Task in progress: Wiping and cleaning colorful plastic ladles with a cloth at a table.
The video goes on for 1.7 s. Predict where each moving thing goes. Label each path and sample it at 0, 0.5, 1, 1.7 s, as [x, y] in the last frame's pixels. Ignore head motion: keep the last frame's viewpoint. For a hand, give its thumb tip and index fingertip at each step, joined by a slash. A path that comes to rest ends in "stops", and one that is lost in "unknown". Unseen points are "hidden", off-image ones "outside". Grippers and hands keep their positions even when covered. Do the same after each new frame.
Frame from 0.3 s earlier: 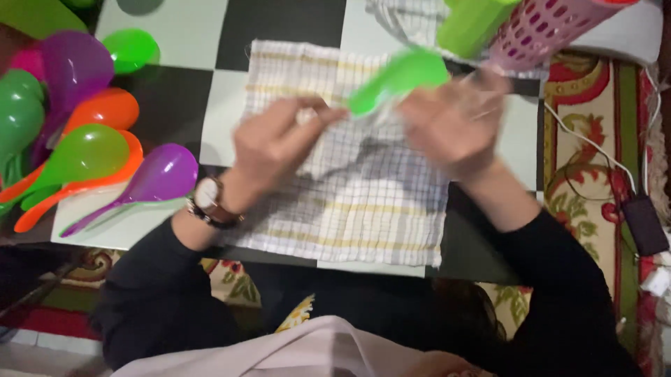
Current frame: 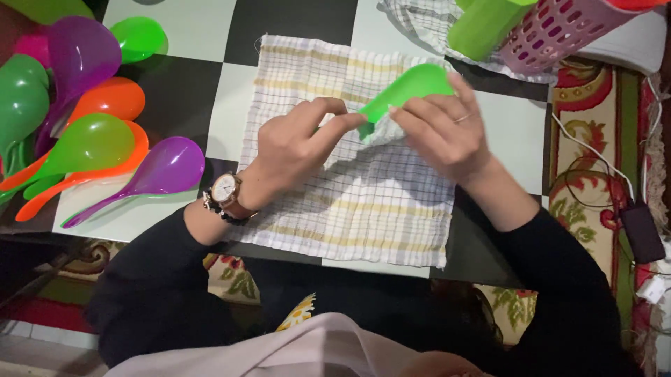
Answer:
bright green plastic ladle: [402, 92] [407, 108] [396, 95] [398, 106]
small white wiping cloth: [393, 126] [400, 120] [402, 103] [384, 124]
left hand: [342, 117]/[356, 112] [351, 134]/[357, 131] [354, 126]/[360, 116] [356, 132]/[364, 114]
right hand: [410, 117]/[405, 109] [407, 135]/[408, 133] [405, 109]/[403, 102] [393, 136]/[391, 126]

